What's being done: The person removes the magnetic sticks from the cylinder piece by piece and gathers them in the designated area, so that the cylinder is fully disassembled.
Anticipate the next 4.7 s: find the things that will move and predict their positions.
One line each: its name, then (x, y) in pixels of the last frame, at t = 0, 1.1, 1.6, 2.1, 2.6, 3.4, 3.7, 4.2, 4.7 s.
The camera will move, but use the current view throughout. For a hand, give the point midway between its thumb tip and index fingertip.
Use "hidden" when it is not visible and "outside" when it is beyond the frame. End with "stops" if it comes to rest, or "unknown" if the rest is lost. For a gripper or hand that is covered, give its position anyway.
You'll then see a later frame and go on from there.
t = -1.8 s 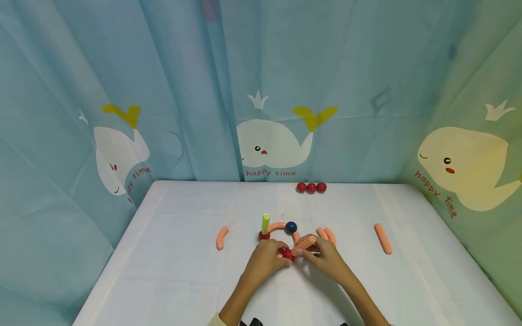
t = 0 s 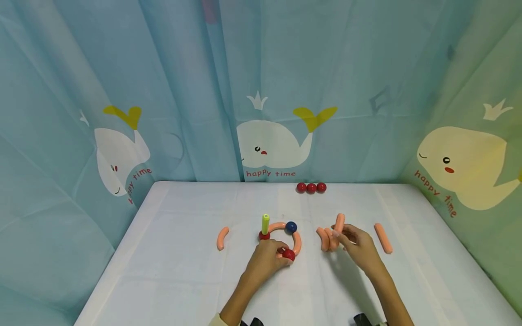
straight orange magnetic stick: (338, 230) (392, 236) stops
straight lime-green magnetic stick: (265, 225) (265, 225) (265, 225) (265, 225) (265, 225) (265, 225) (265, 225) (268, 224) (279, 226)
left hand: (300, 256) (301, 256) (300, 256) (301, 256) (301, 255) (272, 237) stops
right hand: (343, 231) (403, 237) (403, 239) (405, 237) (411, 229) (317, 207) (282, 216) (276, 225) (286, 226)

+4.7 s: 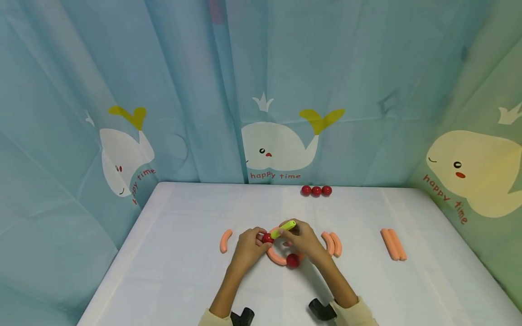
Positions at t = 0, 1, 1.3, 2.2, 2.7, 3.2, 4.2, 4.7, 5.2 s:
straight lime-green magnetic stick: (283, 229) (283, 228) (286, 227) (292, 223) (317, 223) (372, 226) (404, 244) stops
right hand: (290, 230) (289, 231) (291, 230) (298, 224) (327, 222) (383, 226) (417, 244) (418, 243) (392, 223)

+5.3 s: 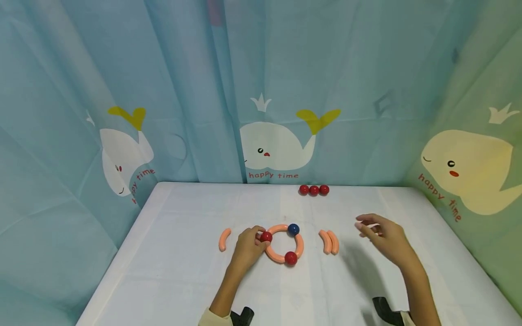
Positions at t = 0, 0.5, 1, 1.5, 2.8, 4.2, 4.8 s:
red magnetic ball: (290, 258) (290, 258) (291, 257) (291, 258) (293, 260) (272, 272) (272, 272)
red magnetic ball: (266, 237) (266, 237) (267, 237) (267, 237) (266, 237) (285, 241) (285, 240)
blue magnetic ball: (294, 230) (294, 230) (294, 230) (294, 230) (294, 230) (304, 268) (304, 268)
curved orange magnetic stick: (278, 227) (278, 227) (278, 227) (278, 227) (278, 228) (299, 250) hidden
curved orange magnetic stick: (300, 244) (300, 244) hidden hidden (301, 249) (290, 281) (290, 281)
left hand: (277, 237) (287, 251) (292, 259) (292, 259) (277, 254) (283, 247) (284, 247)
right hand: (366, 223) (303, 254) (297, 259) (298, 259) (301, 233) (301, 240) (292, 240)

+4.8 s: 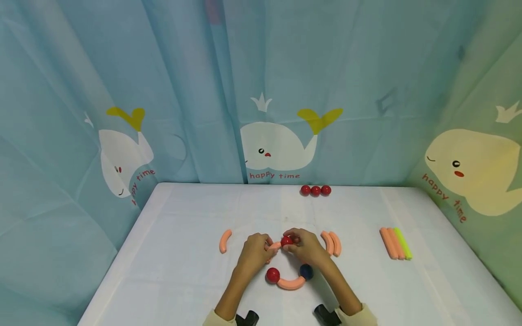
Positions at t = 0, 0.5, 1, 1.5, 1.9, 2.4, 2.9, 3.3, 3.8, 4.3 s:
curved orange magnetic stick: (272, 248) (271, 249) (269, 248) (259, 239) (223, 231) (217, 236) stops
left hand: (285, 249) (285, 248) (283, 248) (271, 240) (236, 231) (229, 235) (230, 234) (231, 229) (263, 234) (287, 243)
right hand: (294, 242) (294, 242) (296, 241) (296, 241) (296, 241) (296, 240) (296, 241) (298, 242) (310, 250) (305, 248)

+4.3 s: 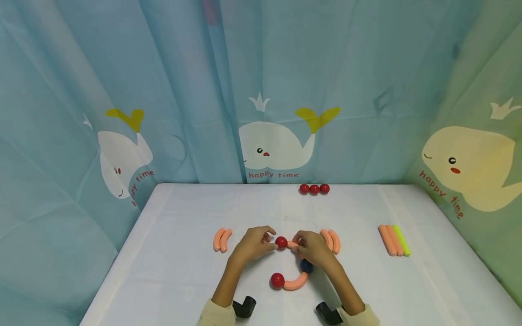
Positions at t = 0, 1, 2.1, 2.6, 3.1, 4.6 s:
red magnetic ball: (281, 243) (281, 241) (282, 208) (289, 192) (293, 187) (294, 187)
left hand: (286, 242) (294, 243) (295, 209) (302, 193) (305, 188) (306, 188)

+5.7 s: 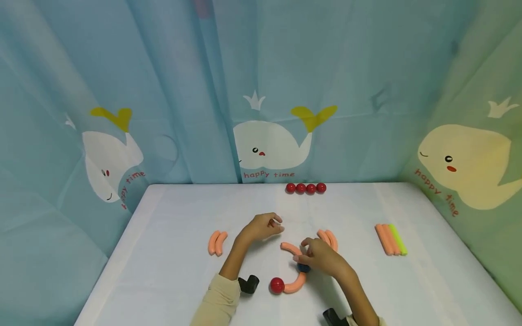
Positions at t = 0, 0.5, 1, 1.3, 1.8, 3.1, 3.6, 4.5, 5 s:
red magnetic ball: (277, 285) (280, 286) (296, 282) (296, 282) (298, 279) stops
blue magnetic ball: (303, 265) (302, 261) (289, 246) stops
curved orange magnetic stick: (291, 248) (289, 246) (273, 247) (273, 247) (272, 247) (271, 247) (271, 247) (249, 235) (205, 230)
curved orange magnetic stick: (297, 284) (299, 281) (301, 264) stops
left hand: (293, 226) (288, 242) (283, 247) (285, 248) (285, 249) (286, 247) (284, 248) (263, 236) (218, 229)
right hand: (307, 255) (306, 256) (297, 244) (299, 249) (296, 247) stops

